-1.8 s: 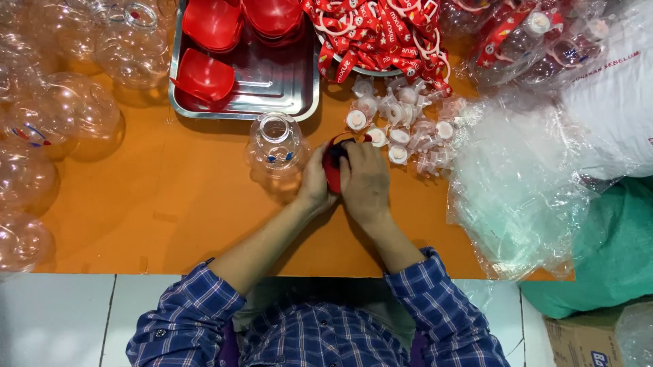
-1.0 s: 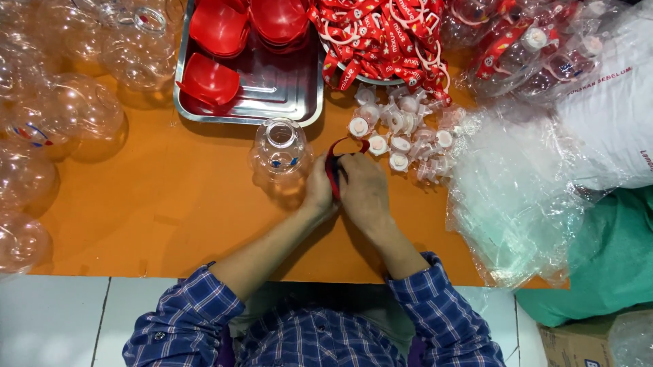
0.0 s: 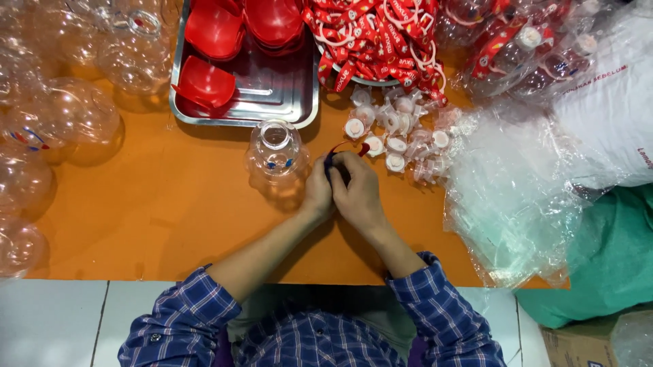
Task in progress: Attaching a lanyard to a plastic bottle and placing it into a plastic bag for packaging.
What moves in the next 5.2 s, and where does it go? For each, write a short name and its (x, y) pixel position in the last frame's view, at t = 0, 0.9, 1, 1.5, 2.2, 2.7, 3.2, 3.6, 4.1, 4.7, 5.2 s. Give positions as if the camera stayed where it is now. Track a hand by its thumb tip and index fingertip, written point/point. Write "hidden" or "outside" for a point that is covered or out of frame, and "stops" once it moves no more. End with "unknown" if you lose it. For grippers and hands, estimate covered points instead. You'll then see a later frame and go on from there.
red curved plastic cape piece: (345, 161) (337, 174) (341, 167) (345, 168) (351, 165) (337, 169) (338, 167) (344, 168) (339, 171) (343, 170) (343, 160)
dark blue wiping cloth: (336, 167) (341, 167) (338, 177) (338, 185) (345, 169) (335, 161) (338, 157) (356, 138) (347, 157) (365, 143) (342, 176)
left hand: (324, 149)/(337, 158) (323, 155)/(335, 157) (329, 148)/(340, 159) (338, 142)/(351, 155) (333, 143)/(342, 159) (326, 137)/(338, 147) (328, 144)/(338, 152) (332, 140)/(346, 144) (328, 138)/(343, 146) (335, 137)/(346, 150) (335, 139)/(343, 156)
right hand: (332, 166)/(330, 162) (342, 170)/(340, 165) (332, 180)/(328, 173) (329, 190)/(325, 183) (348, 209)/(329, 173) (329, 160)/(324, 154) (345, 168)/(336, 166) (358, 150)/(354, 145) (344, 146)/(343, 146) (358, 160)/(352, 155) (338, 184)/(330, 175)

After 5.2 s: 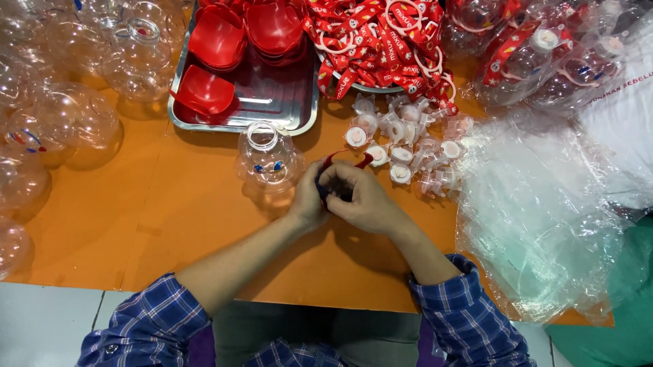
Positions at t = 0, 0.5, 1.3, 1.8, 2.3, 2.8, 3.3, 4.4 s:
dark blue wiping cloth: (332, 190) (334, 189) (335, 177) (362, 153) (335, 189) (350, 175) (343, 189) (339, 181)
left hand: (327, 151)/(334, 169) (330, 150)/(343, 163) (327, 157)/(342, 164) (327, 149)/(341, 159) (331, 151)/(342, 165) (326, 153)/(336, 164) (328, 151)/(340, 159) (328, 148)/(343, 158)
right hand: (327, 199)/(319, 188) (330, 203)/(321, 197) (331, 182)/(325, 176) (356, 167)/(351, 162) (338, 187)/(332, 160) (371, 174)/(352, 140) (363, 183)/(352, 175) (352, 181)/(346, 159)

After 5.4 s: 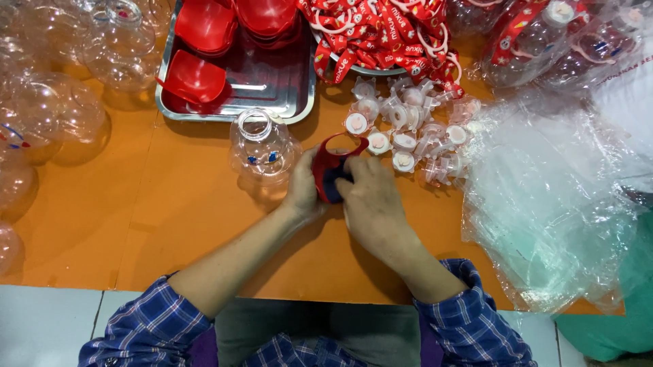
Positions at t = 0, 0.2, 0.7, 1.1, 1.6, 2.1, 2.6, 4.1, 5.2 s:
red curved plastic cape piece: (329, 171) (335, 164) (330, 174) (334, 193) (329, 180) (335, 180) (340, 180) (331, 182) (332, 180)
dark blue wiping cloth: (335, 182) (324, 182) (329, 174) (341, 161) (332, 175) (354, 150) (361, 145) (337, 158) (343, 156)
left hand: (320, 142)/(340, 148) (325, 136)/(347, 147) (323, 146)/(343, 152) (326, 147)/(342, 155) (323, 149)/(336, 155) (321, 146)/(338, 151) (324, 148)/(341, 152) (318, 147)/(330, 157) (321, 145)/(335, 148)
right hand: (348, 194)/(338, 188) (332, 194)/(316, 183) (340, 184)/(328, 180) (333, 156)/(341, 155) (339, 186)/(333, 178) (358, 169)/(353, 157) (368, 161)/(361, 150) (337, 173)/(331, 165) (341, 165)/(335, 160)

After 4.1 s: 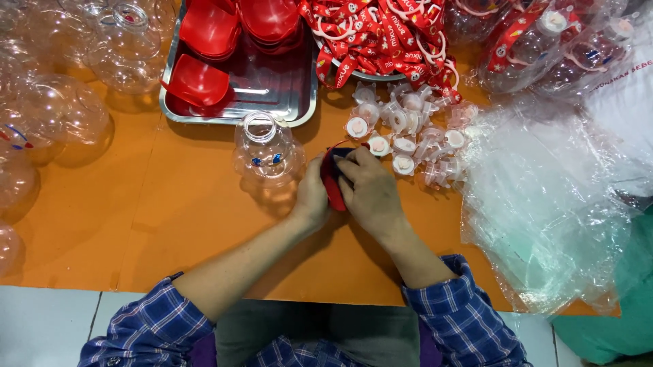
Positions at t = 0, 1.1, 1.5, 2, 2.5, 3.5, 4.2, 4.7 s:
red curved plastic cape piece: (334, 183) (335, 181) (337, 184) (341, 184) (329, 184) (346, 166) (345, 168) (333, 198)
dark blue wiping cloth: (341, 160) (348, 158) (345, 169) (334, 174) (349, 170) (332, 176) (332, 183) (335, 167)
left hand: (322, 149)/(333, 159) (325, 147)/(338, 150) (319, 147)/(332, 149) (316, 150)/(331, 153) (319, 147)/(335, 151) (328, 148)/(355, 151) (324, 150)/(350, 153) (319, 147)/(333, 165)
right hand: (341, 174)/(334, 166) (345, 166)/(339, 161) (355, 163)/(354, 150) (351, 173)/(355, 168) (372, 164)/(372, 154) (330, 192)/(317, 182) (333, 190)/(320, 178) (329, 162)/(328, 157)

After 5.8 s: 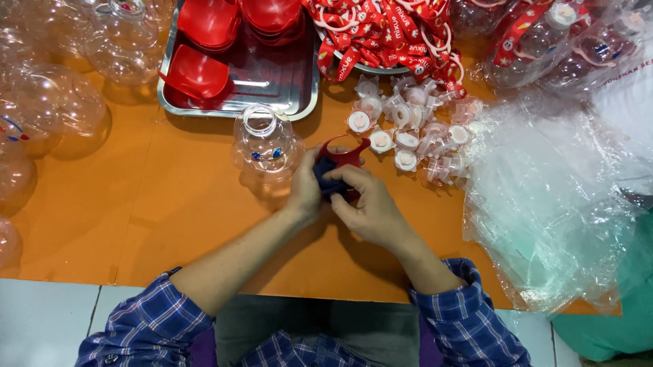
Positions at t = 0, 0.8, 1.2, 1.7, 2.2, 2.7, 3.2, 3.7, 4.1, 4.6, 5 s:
red curved plastic cape piece: (343, 163) (334, 178) (338, 178) (346, 179) (337, 175) (341, 162) (367, 149) (346, 168) (333, 152) (336, 155) (330, 141)
dark blue wiping cloth: (330, 178) (335, 162) (351, 152) (338, 160) (342, 177) (343, 188) (410, 161) (365, 150) (347, 151) (350, 148) (341, 150)
left hand: (330, 138)/(349, 148) (324, 139)/(342, 148) (328, 143)/(343, 150) (324, 142)/(337, 155) (332, 143)/(345, 154) (330, 137)/(353, 142) (344, 143)/(358, 147) (340, 147)/(352, 156) (321, 135)/(339, 157) (320, 143)/(347, 161) (318, 140)/(342, 149)
right hand: (334, 194)/(322, 186) (338, 175)/(325, 165) (356, 172)/(352, 163) (336, 172)/(329, 160) (350, 192)/(345, 186) (332, 204)/(327, 179) (383, 158)/(388, 145) (353, 155)/(351, 135) (344, 164)/(340, 135) (345, 161)/(342, 132) (334, 164)/(332, 135)

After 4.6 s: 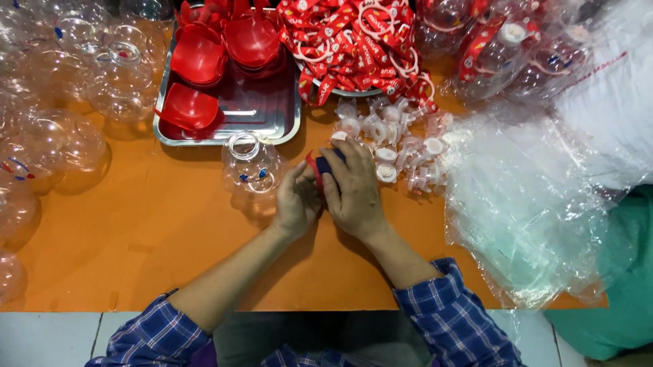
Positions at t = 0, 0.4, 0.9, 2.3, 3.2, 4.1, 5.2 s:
red curved plastic cape piece: (317, 169) (311, 157) (326, 176) (325, 192) (301, 159) hidden (318, 176)
dark blue wiping cloth: (329, 162) (321, 164) (351, 164) (345, 176) (310, 163) hidden (336, 183)
left hand: (302, 160)/(328, 174) (301, 157)/(323, 164) (307, 168)/(315, 162) (302, 153)/(322, 177) (289, 150)/(310, 146) (277, 156)/(317, 161) (296, 154)/(305, 160)
right hand: (325, 174)/(320, 148) (316, 178)/(312, 151) (351, 163)/(350, 138) (350, 171)/(338, 167) (295, 181)/(292, 152) (299, 182)/(290, 154) (346, 158)/(339, 187)

